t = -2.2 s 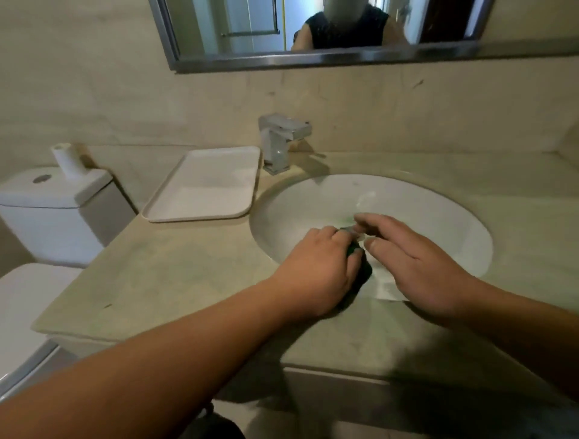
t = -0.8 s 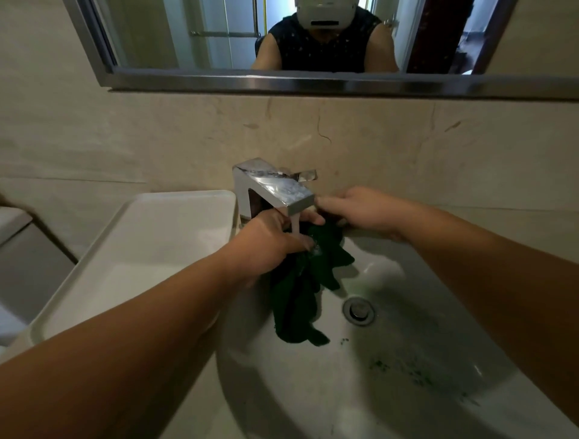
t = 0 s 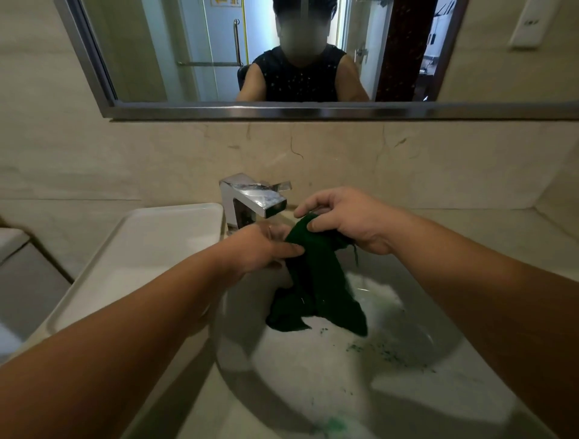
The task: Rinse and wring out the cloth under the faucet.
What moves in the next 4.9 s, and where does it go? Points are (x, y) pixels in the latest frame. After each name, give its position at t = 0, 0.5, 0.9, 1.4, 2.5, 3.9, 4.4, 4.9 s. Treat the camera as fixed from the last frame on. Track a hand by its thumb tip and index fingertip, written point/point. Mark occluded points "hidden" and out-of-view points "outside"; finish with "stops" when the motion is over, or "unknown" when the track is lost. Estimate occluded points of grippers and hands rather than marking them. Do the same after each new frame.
dark green cloth: (317, 276) (315, 266) (343, 255) (301, 274) (282, 276) (302, 273) (303, 296) (368, 268)
left hand: (300, 249)/(305, 245) (290, 250)/(291, 239) (293, 262)/(296, 257) (267, 225)/(268, 230) (269, 243)/(283, 221) (266, 227)/(275, 226) (299, 245)/(319, 240) (373, 330)/(375, 301)
right hand: (312, 229)/(298, 220) (328, 212)/(326, 219) (382, 169)/(377, 177) (330, 207)/(327, 213) (280, 217)/(272, 237) (312, 245)/(309, 246) (295, 247)/(289, 250) (388, 212)/(371, 213)

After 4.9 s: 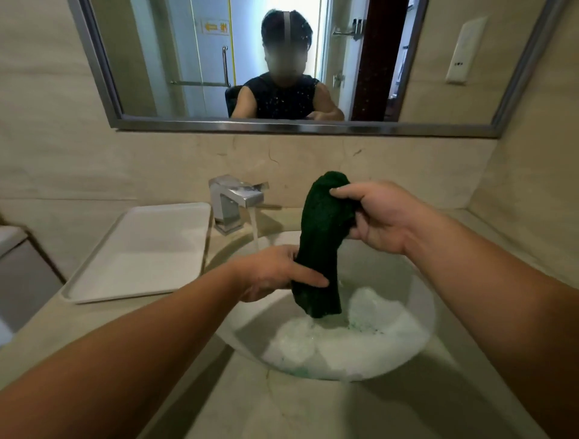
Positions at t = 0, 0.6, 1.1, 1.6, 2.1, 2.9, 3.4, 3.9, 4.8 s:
dark green cloth: (321, 240) (366, 268) (321, 302) (357, 261) (331, 240) (330, 248) (328, 255) (306, 260) (307, 286)
left hand: (324, 285)/(329, 269) (314, 302)/(333, 302) (331, 281)/(339, 298) (342, 277)/(349, 265) (328, 253)/(326, 244) (318, 261)/(311, 264) (310, 256)/(319, 244) (322, 281)/(306, 273) (300, 288)/(295, 272)
right hand: (333, 197)/(323, 199) (384, 225)/(379, 227) (347, 262)/(328, 249) (365, 268)/(371, 271) (337, 258)/(338, 248) (339, 249)/(343, 253) (323, 280)/(329, 272) (313, 245)/(302, 215) (308, 310)/(316, 303)

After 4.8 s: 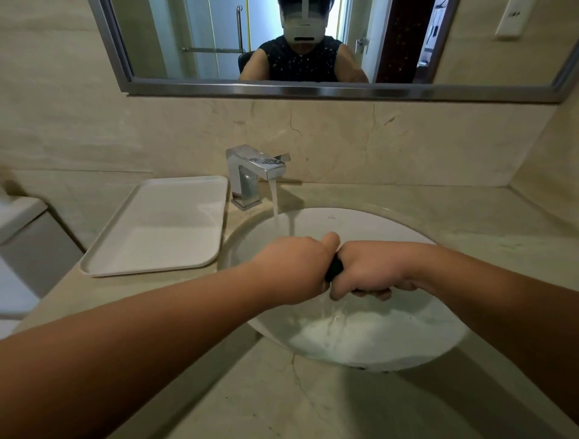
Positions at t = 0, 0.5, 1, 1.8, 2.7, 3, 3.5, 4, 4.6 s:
dark green cloth: (334, 267) (285, 232) (278, 228) (292, 228) (281, 246) (272, 244) (276, 240) (278, 237) (313, 245)
left hand: (325, 269)/(320, 252) (283, 246)/(276, 228) (272, 213)/(278, 218) (262, 195)/(268, 196) (247, 190)/(255, 193) (268, 203)/(273, 210) (278, 196)/(282, 200) (278, 192)/(285, 194) (322, 192)/(317, 192)
right hand: (334, 293)/(344, 285) (291, 245)/(291, 232) (286, 219)/(287, 229) (286, 194)/(295, 193) (293, 204)/(302, 210) (280, 200)/(273, 197) (303, 181)/(288, 180) (290, 154)/(280, 163) (318, 210)/(312, 212)

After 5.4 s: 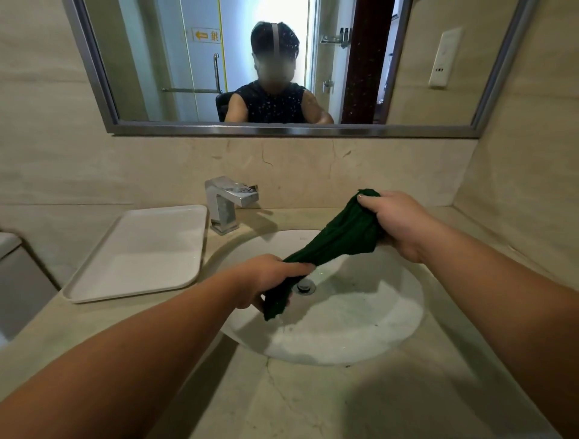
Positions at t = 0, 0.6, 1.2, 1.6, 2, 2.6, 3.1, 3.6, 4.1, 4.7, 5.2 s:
dark green cloth: (330, 244) (297, 244) (302, 279) (316, 266) (298, 251) (312, 281) (313, 259) (314, 267) (299, 232) (297, 289) (313, 256)
left hand: (312, 270)/(297, 283) (306, 237)/(314, 242) (308, 277)/(306, 282) (308, 265)/(310, 252) (293, 261)/(297, 255) (319, 284)/(306, 280) (328, 296)/(314, 251) (299, 269)/(305, 256) (306, 259)/(294, 252) (309, 297)/(297, 286) (303, 246)/(308, 231)
right hand: (357, 199)/(352, 209) (322, 235)/(300, 215) (324, 263)/(323, 251) (322, 285)/(327, 277) (324, 244)/(320, 217) (327, 258)/(325, 250) (326, 261)/(323, 261) (320, 284)/(326, 270) (338, 263)/(309, 215) (320, 262)/(317, 254) (317, 266)/(324, 264)

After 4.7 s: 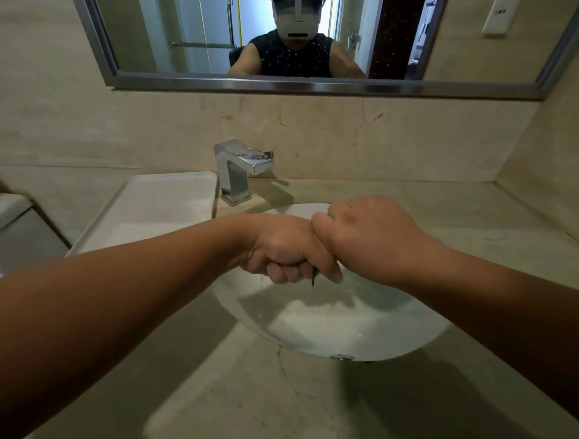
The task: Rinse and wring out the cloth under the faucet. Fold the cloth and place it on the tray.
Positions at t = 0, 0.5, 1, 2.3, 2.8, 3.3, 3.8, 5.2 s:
dark green cloth: (315, 272) (335, 236) (340, 240) (327, 236) (330, 225) (303, 245) (272, 253) (247, 242)
left hand: (329, 283)/(315, 270) (324, 224)/(331, 207) (319, 236)/(328, 223) (314, 240)/(309, 244) (322, 234)/(320, 219) (302, 256)/(302, 247) (257, 223)/(271, 241) (213, 202)/(218, 180)
right hand: (343, 243)/(340, 234) (339, 248)/(347, 245) (336, 269)/(334, 261) (340, 230)/(332, 230) (341, 234)/(332, 233) (317, 249)/(312, 231) (290, 245)/(281, 238) (263, 170)/(272, 164)

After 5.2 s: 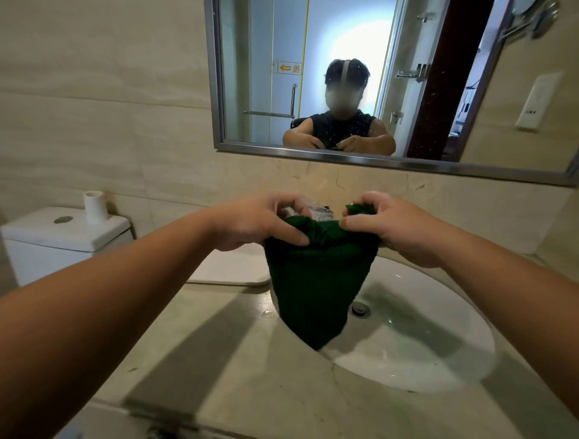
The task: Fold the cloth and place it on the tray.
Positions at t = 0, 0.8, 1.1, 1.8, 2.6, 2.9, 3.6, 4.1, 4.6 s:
dark green cloth: (319, 272) (228, 187) (209, 342) (213, 322) (217, 309) (210, 300) (231, 302) (195, 325) (167, 330)
left hand: (301, 240)/(304, 225) (162, 152)/(165, 147) (108, 345)/(128, 340) (148, 285)/(128, 287) (246, 274)/(245, 273) (212, 284)/(223, 276) (201, 321)/(190, 296) (164, 330)/(169, 331) (127, 303)/(132, 293)
right hand: (339, 222)/(342, 218) (306, 167)/(311, 160) (310, 330)/(299, 321) (282, 304)/(277, 305) (275, 283)/(267, 272) (265, 249)/(258, 252) (297, 256)/(279, 239) (223, 266)/(224, 268) (171, 284)/(164, 288)

